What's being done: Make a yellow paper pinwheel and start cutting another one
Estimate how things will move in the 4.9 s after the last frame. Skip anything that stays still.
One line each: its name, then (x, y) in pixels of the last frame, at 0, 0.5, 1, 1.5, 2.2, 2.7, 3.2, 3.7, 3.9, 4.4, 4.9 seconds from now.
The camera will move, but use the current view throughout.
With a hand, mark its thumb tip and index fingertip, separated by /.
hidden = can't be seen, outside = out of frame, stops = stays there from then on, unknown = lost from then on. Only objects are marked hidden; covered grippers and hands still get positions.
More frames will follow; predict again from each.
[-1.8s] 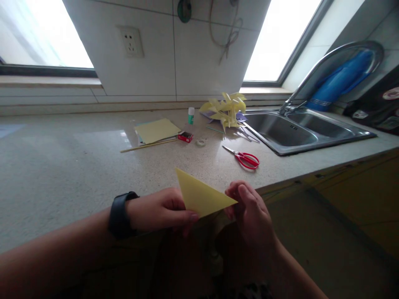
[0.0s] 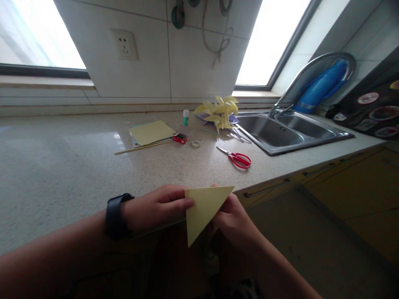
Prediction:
folded yellow paper triangle: (202, 208) (200, 215) (199, 212) (198, 197) (206, 184) (201, 183) (193, 174) (192, 175) (183, 163) (171, 150) (175, 154)
red-handled scissors: (235, 158) (235, 158) (235, 158) (235, 158) (235, 158) (235, 158) (236, 157) (233, 153) (226, 149) (210, 136) (211, 142)
left hand: (195, 203)/(199, 212) (196, 206)/(200, 218) (194, 202)/(203, 206) (190, 190)/(192, 198) (181, 185)/(194, 181) (183, 187)/(196, 181) (181, 177)/(191, 175) (179, 175)/(189, 172) (172, 165)/(181, 161) (161, 154)/(168, 150) (164, 158)/(173, 153)
right hand: (200, 207)/(204, 205) (215, 202)/(214, 198) (214, 207)/(212, 195) (224, 195)/(220, 186) (230, 188)/(226, 173) (223, 185)/(218, 181) (245, 160)/(244, 160) (234, 157)/(236, 161) (228, 155)/(226, 157) (217, 138)/(210, 149) (218, 143)/(212, 155)

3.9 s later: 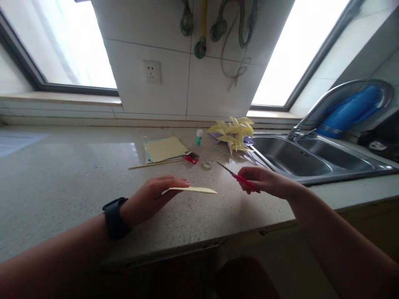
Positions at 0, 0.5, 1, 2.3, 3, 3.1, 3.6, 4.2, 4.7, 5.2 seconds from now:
folded yellow paper triangle: (193, 190) (182, 172) (185, 177) (183, 181) (179, 184) (179, 184) (178, 184) (178, 182) (178, 182) (181, 185)
red-handled scissors: (240, 179) (224, 164) (225, 171) (223, 177) (220, 180) (219, 180) (219, 179) (218, 178) (217, 178) (217, 182)
left hand: (181, 191)/(191, 187) (171, 176)/(179, 172) (174, 181)/(183, 176) (176, 186)/(186, 184) (178, 185)/(186, 186) (179, 185)/(186, 187) (178, 184)/(186, 190) (179, 184)/(186, 186) (180, 182)/(188, 184) (182, 188)/(191, 189)
right hand: (242, 185)/(240, 186) (232, 167)/(223, 175) (232, 174)/(224, 182) (233, 184)/(223, 185) (231, 187)/(219, 190) (230, 187)/(219, 189) (225, 181)/(222, 189) (224, 180)/(223, 187) (223, 181)/(223, 187) (223, 186)/(222, 191)

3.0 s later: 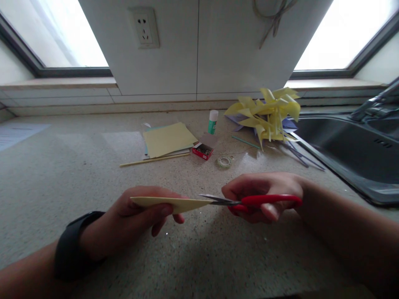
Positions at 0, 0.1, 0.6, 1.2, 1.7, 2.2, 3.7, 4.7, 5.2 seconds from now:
folded yellow paper triangle: (173, 203) (174, 204) (173, 203) (173, 200) (172, 200) (176, 208) (183, 214) (186, 218) (186, 219)
red-handled scissors: (248, 202) (247, 201) (246, 200) (244, 199) (242, 199) (243, 205) (238, 213) (238, 218) (233, 220)
left hand: (172, 206)/(185, 207) (173, 205)/(186, 209) (172, 205)/(185, 213) (173, 205)/(187, 206) (174, 202)/(189, 203) (177, 213)/(194, 215) (178, 218)/(193, 225) (179, 224)/(198, 224) (181, 226)/(200, 221)
right hand: (276, 227)/(245, 215) (273, 227)/(245, 215) (262, 214)/(250, 214) (259, 209)/(253, 212) (257, 212)/(253, 213) (256, 222)/(251, 219) (252, 242)/(246, 222) (247, 255)/(244, 224) (231, 250)/(245, 231)

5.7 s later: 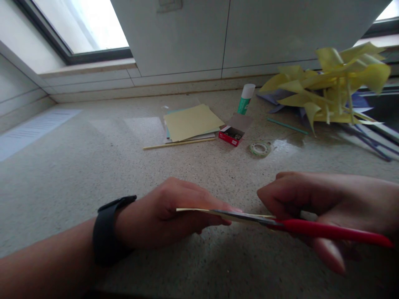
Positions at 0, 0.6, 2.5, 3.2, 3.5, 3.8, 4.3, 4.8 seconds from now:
folded yellow paper triangle: (224, 215) (226, 215) (193, 182) (198, 193) (204, 208) (217, 198) (274, 144) (278, 142)
red-handled scissors: (291, 225) (288, 224) (252, 195) (247, 171) (243, 160) (262, 144) (342, 107) (335, 114)
left hand: (219, 223)/(243, 218) (219, 222)/(242, 215) (146, 188)/(219, 149) (201, 180)/(215, 166) (202, 175)/(211, 168) (215, 165)/(213, 153) (284, 128)/(283, 144) (283, 156)/(277, 152)
right hand: (310, 284)/(303, 237) (291, 269)/(310, 240) (249, 220)/(262, 201) (235, 195)/(242, 181) (222, 191)/(233, 167) (232, 177)/(240, 151) (297, 133)/(307, 122) (293, 135)/(298, 121)

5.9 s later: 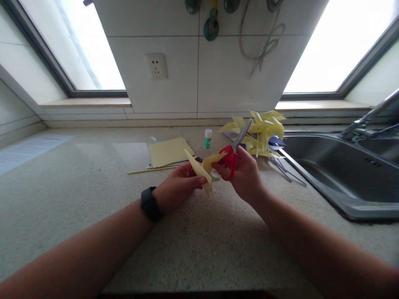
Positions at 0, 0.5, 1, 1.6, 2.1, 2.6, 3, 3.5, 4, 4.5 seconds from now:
folded yellow paper triangle: (203, 170) (204, 173) (198, 174) (198, 174) (198, 174) (198, 175) (198, 175) (201, 179) (214, 186) (194, 154)
red-handled scissors: (233, 153) (232, 156) (228, 160) (229, 163) (229, 165) (230, 164) (230, 164) (230, 161) (224, 156) (224, 159)
left hand: (208, 181)/(210, 170) (202, 174)/(204, 168) (202, 176)/(200, 167) (197, 172)/(189, 172) (195, 172)/(187, 172) (196, 173)/(188, 172) (196, 174)/(188, 173) (201, 177)/(199, 170) (209, 189)/(211, 172) (194, 163)/(195, 157)
right hand: (211, 166)/(224, 158) (215, 174)/(218, 163) (208, 175)/(219, 168) (207, 181)/(217, 169) (209, 182)/(217, 170) (209, 182)/(218, 171) (208, 182)/(217, 170) (210, 177)/(218, 169) (208, 170)/(214, 164) (209, 172)/(215, 167)

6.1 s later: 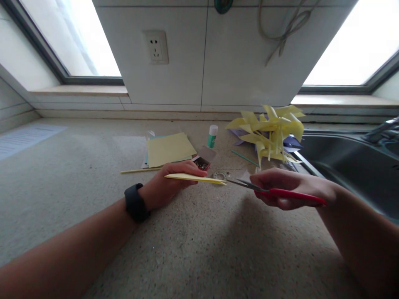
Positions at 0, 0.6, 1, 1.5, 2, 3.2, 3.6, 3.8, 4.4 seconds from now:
folded yellow paper triangle: (196, 179) (197, 182) (197, 182) (199, 185) (207, 189) (206, 196) stops
red-handled scissors: (272, 192) (273, 198) (273, 198) (273, 201) (273, 202) (267, 205) (265, 204) (265, 203) (266, 206)
left hand: (200, 180)/(207, 177) (202, 183)/(208, 182) (202, 185)/(210, 183) (206, 188)/(212, 188) (209, 196)/(214, 195) (211, 204)/(221, 205) (211, 203)/(216, 208) (209, 205)/(220, 202) (207, 201)/(223, 193)
right hand: (276, 206)/(271, 201) (286, 219)/(274, 206) (286, 220)/(277, 206) (282, 223)/(275, 208) (286, 224)/(277, 209) (284, 228)/(270, 217) (279, 222)/(271, 215) (275, 221)/(272, 213) (276, 226)/(275, 215)

